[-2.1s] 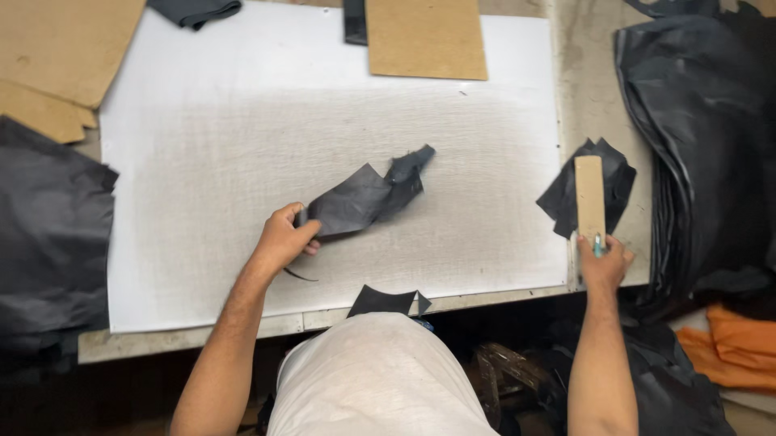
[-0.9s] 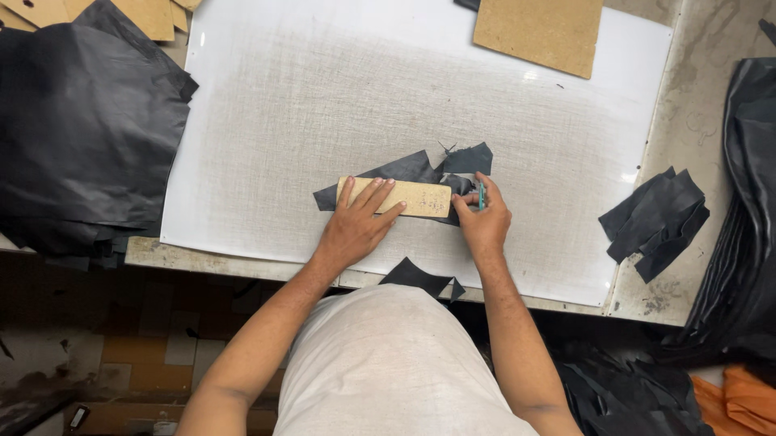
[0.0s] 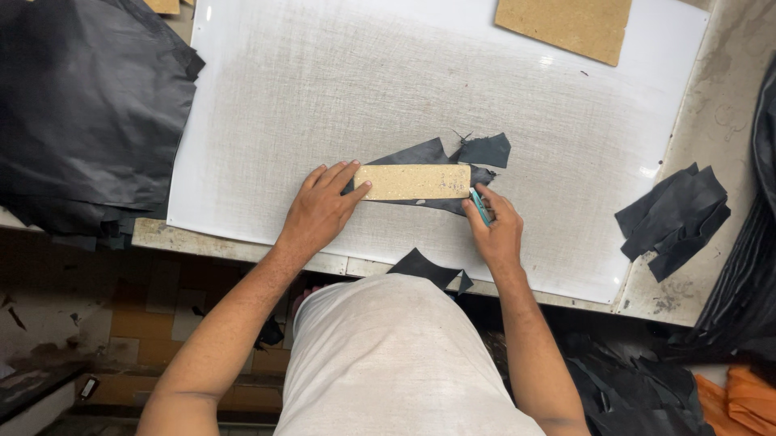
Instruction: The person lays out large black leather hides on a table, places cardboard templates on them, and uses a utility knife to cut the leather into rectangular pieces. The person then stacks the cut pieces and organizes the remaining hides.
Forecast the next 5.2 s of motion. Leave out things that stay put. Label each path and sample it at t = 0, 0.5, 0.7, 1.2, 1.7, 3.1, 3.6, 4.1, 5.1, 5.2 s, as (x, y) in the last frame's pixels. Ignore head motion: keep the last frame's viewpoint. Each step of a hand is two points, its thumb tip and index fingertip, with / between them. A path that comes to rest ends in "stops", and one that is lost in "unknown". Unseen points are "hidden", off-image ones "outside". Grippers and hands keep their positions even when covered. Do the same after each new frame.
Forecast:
narrow cardboard template: (412, 182) (413, 181) (412, 182) (398, 183) (402, 183) (415, 215) (410, 225) stops
teal utility knife: (480, 207) (451, 192) (439, 186) (407, 169) (368, 86) hidden (469, 166) (703, 265) (723, 236) (721, 221)
rectangular black leather piece: hidden hidden hidden hidden hidden (384, 185) (421, 154) (675, 218) hidden hidden
stack of cut black leather pieces: (674, 220) (674, 220) (674, 220) (674, 220) (674, 220) (674, 220) (674, 220) (663, 219) (567, 172) (577, 173)
left hand: (358, 200)/(367, 185) (366, 181)/(389, 174) (366, 184)/(388, 178) (426, 242)/(414, 195) (426, 241)/(418, 197) (436, 219)/(435, 198) (402, 150)/(394, 140) (469, 185)/(466, 176) (592, 170)/(576, 155) (598, 183)/(585, 152)
right hand: (465, 203)/(475, 187) (388, 206)/(376, 196) (477, 206)/(458, 193) (423, 176)/(411, 162) (364, 147)/(346, 153) (476, 245)/(476, 233) (443, 168)/(460, 149) (685, 251)/(679, 251) (703, 221)/(712, 219) (705, 215)/(716, 210)

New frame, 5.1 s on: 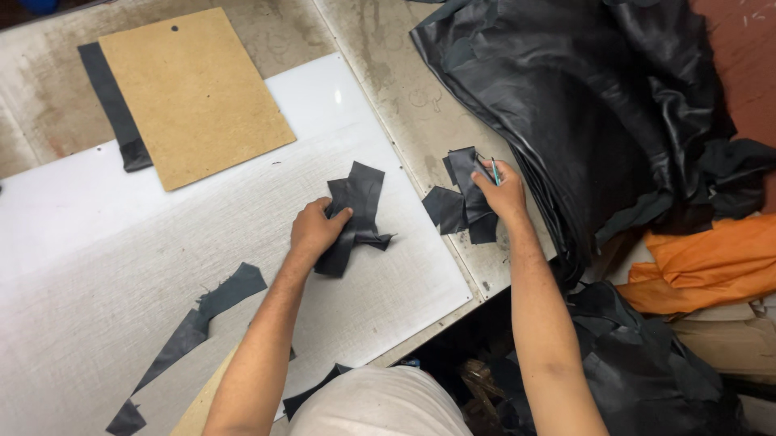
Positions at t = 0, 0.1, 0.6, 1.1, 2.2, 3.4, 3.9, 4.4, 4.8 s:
teal utility knife: (496, 173) (486, 163) (479, 158) (408, 221) (357, 217) (371, 256) (378, 267) (473, 209) (445, 219)
stack of cut black leather pieces: (354, 218) (360, 214) (364, 223) (371, 253) (275, 271) (316, 254) (331, 252) (246, 275) (219, 266)
small angular black leather piece: (444, 210) (444, 210) (444, 210) (444, 210) (444, 210) (444, 210) (444, 210) (440, 202) (415, 220)
left hand: (350, 214)/(335, 209) (362, 220)/(336, 204) (366, 212)/(356, 205) (359, 239)/(356, 216) (268, 288)/(260, 274) (304, 264)/(294, 237) (323, 266)/(339, 262) (251, 272)/(246, 261) (208, 263)/(208, 259)
right hand: (472, 175)/(480, 167) (471, 169)/(477, 158) (456, 172)/(472, 161) (389, 219)/(381, 212) (331, 227)/(339, 226) (338, 257)/(358, 210) (341, 261)/(354, 221) (450, 217)/(474, 197) (415, 221)/(414, 210)

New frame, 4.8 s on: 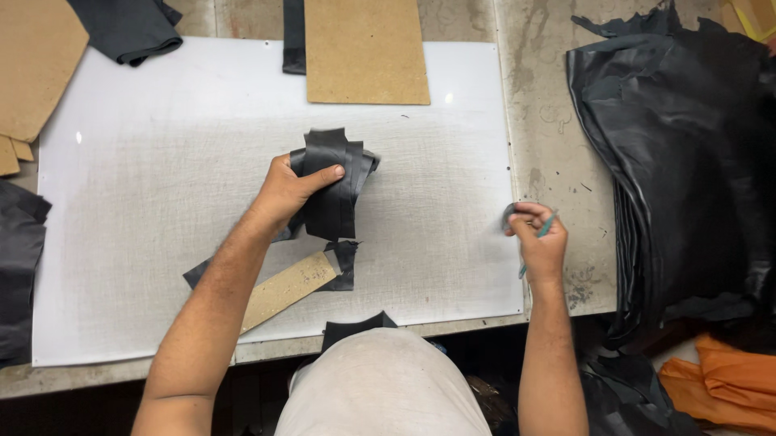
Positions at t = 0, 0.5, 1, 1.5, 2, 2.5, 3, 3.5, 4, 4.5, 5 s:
narrow cardboard template: (285, 292) (285, 292) (285, 292) (285, 292) (285, 292) (285, 292) (270, 289) (306, 235) (298, 185) (406, 219) (506, 265)
teal utility knife: (543, 229) (511, 224) (500, 207) (486, 191) (183, 245) (168, 215) (334, 292) (362, 225) (349, 205) (445, 249) (536, 304)
long irregular black leather scrap: (206, 269) (206, 269) (206, 269) (206, 269) (206, 269) (206, 269) (206, 269) (206, 269) (206, 269) (179, 326) hidden
stack of cut black leather pieces: (331, 182) (250, 241) (255, 272) (201, 242) (108, 274) (63, 283) outside outside hidden hidden hidden
small angular black leather piece: (512, 218) (497, 210) (486, 211) (434, 194) (65, 294) hidden hidden hidden hidden hidden hidden
left hand: (339, 172)/(334, 170) (249, 235)/(253, 228) (256, 267)/(263, 261) (207, 255)/(213, 247) (115, 256)/(134, 251) (44, 277)/(57, 254) outside outside outside (284, 353)/(302, 338) (322, 310)/(328, 270)
right hand: (512, 219)/(517, 209) (486, 218)/(510, 209) (496, 213)/(493, 178) (443, 193)/(449, 189) (102, 291)/(110, 280) (87, 226)/(97, 201) (297, 298)/(296, 264) (322, 238)/(335, 223) (320, 210)/(328, 193) (412, 245)/(423, 229) (521, 293)/(530, 283)

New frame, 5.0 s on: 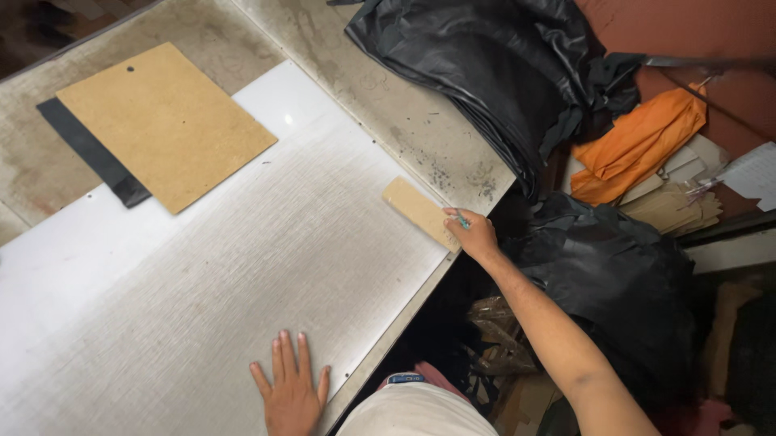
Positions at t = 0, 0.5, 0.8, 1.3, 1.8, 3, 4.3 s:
narrow cardboard template: (422, 213) (415, 136) (416, 145) stops
teal utility knife: (462, 222) (433, 137) (453, 146) stops
large black leather hide: (485, 73) (485, 73) (484, 39) (482, 5) (276, 397) (211, 298) (228, 319)
left hand: (325, 365)/(303, 331) (357, 354)/(328, 323) (358, 354)/(327, 323) (344, 317)/(312, 296) outside (271, 352)/(269, 343) (269, 279)/(279, 289)
right hand: (446, 223)/(446, 211) (428, 135)/(428, 114) (474, 91)/(478, 78) (445, 45)/(439, 45) (362, 369)/(330, 362) (338, 333)/(354, 315) (381, 256)/(363, 251)

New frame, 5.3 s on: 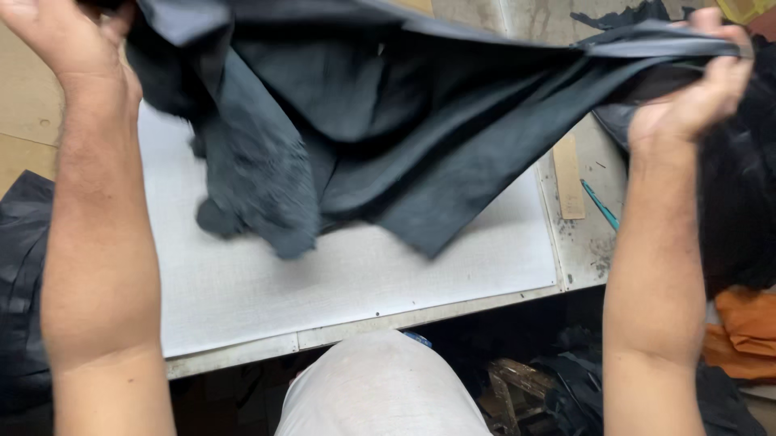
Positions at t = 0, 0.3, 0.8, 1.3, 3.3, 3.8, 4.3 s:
large black leather hide: (388, 115) (365, 114) (348, 183) (344, 189) (327, 208) stops
left hand: outside (66, 137)/(73, 135) (176, 302)/(188, 294) (151, 230)/(128, 232) (121, 283)/(109, 293) (124, 287)/(116, 300) (99, 303)/(93, 306)
right hand: (727, 54)/(717, 30) (728, 212)/(736, 186) (533, 317)/(538, 308) (525, 269)/(540, 272) unknown

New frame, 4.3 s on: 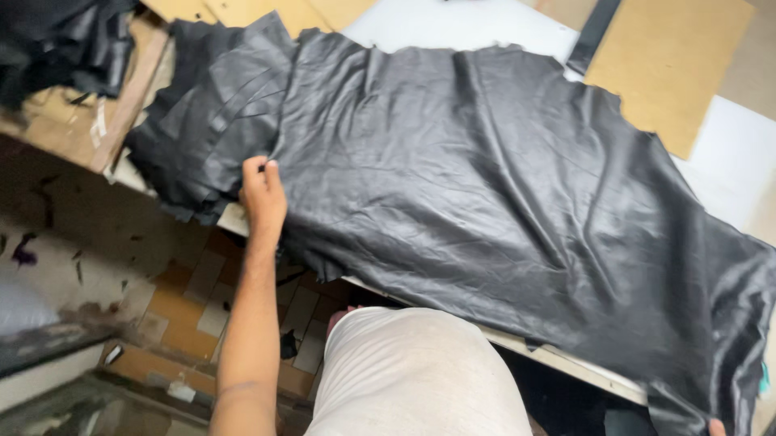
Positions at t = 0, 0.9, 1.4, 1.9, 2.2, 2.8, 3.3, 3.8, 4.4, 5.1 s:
large black leather hide: (497, 194) (497, 224) (468, 223) (517, 245) (543, 248) outside outside outside outside outside
left hand: (274, 160)/(266, 158) (295, 133)/(280, 137) (266, 140)/(259, 140) (481, 157)/(486, 105) (510, 172)/(509, 160) outside outside outside outside outside

